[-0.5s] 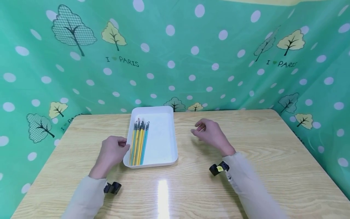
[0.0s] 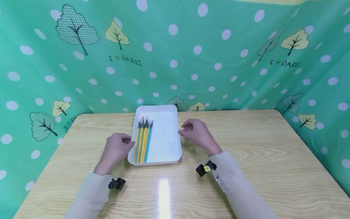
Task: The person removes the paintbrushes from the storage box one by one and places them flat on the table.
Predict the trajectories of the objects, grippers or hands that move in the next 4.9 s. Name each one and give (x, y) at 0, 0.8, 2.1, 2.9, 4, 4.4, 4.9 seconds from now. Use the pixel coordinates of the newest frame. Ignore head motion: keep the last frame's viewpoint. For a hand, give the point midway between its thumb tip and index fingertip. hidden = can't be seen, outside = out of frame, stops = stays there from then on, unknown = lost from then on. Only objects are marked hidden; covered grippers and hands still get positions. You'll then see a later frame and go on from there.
thin teal paintbrush: (150, 141) (150, 141) (152, 140) (157, 138) (169, 133) (179, 129) (188, 132)
right hand: (178, 130) (157, 134) (149, 140) (154, 138) (165, 129) (177, 127) (185, 129)

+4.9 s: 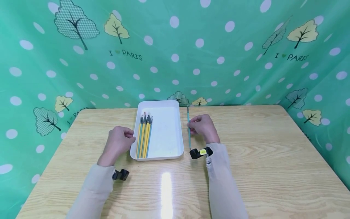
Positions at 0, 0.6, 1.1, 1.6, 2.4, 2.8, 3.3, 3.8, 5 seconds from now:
right hand: (187, 125) (187, 129) (188, 129) (189, 127) (172, 123) (157, 129) (147, 138) (147, 141) (149, 143)

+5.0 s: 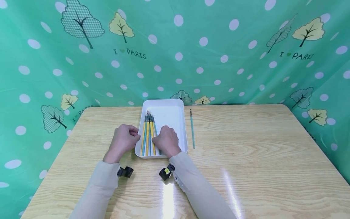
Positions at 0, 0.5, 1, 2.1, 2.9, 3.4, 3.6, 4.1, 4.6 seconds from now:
teal paintbrush with pointed tip: (156, 134) (159, 132) (163, 130) (175, 126) (186, 124) (193, 123) (196, 124) (199, 125) (200, 127)
right hand: (153, 141) (156, 139) (160, 132) (172, 125) (185, 123) (192, 121) (194, 121) (198, 124) (199, 127)

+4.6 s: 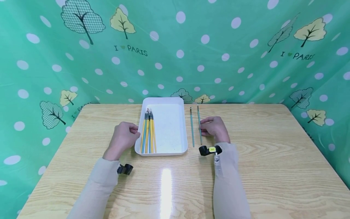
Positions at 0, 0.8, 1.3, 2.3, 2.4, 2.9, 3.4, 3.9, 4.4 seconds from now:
right hand: (199, 126) (199, 127) (201, 127) (191, 120) (189, 119) (178, 119) (166, 123) (158, 128) (152, 135)

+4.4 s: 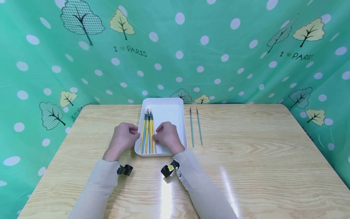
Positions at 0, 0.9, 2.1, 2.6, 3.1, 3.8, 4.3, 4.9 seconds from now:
yellow paintbrush: (154, 132) (158, 132) (164, 127) (166, 126) (170, 123) (179, 122) (187, 121) (197, 121)
left hand: (136, 132) (136, 133) (136, 133) (136, 129) (137, 128) (137, 128) (137, 128) (137, 124)
right hand: (152, 136) (156, 141) (161, 129) (162, 127) (167, 124) (176, 122) (185, 120) (195, 120)

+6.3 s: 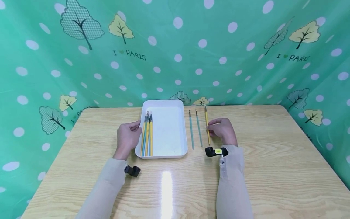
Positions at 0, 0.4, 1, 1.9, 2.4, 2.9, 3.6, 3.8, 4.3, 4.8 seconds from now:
right hand: (207, 127) (207, 129) (207, 130) (201, 123) (186, 119) (174, 122) (156, 132) (151, 134) (148, 137) (150, 139)

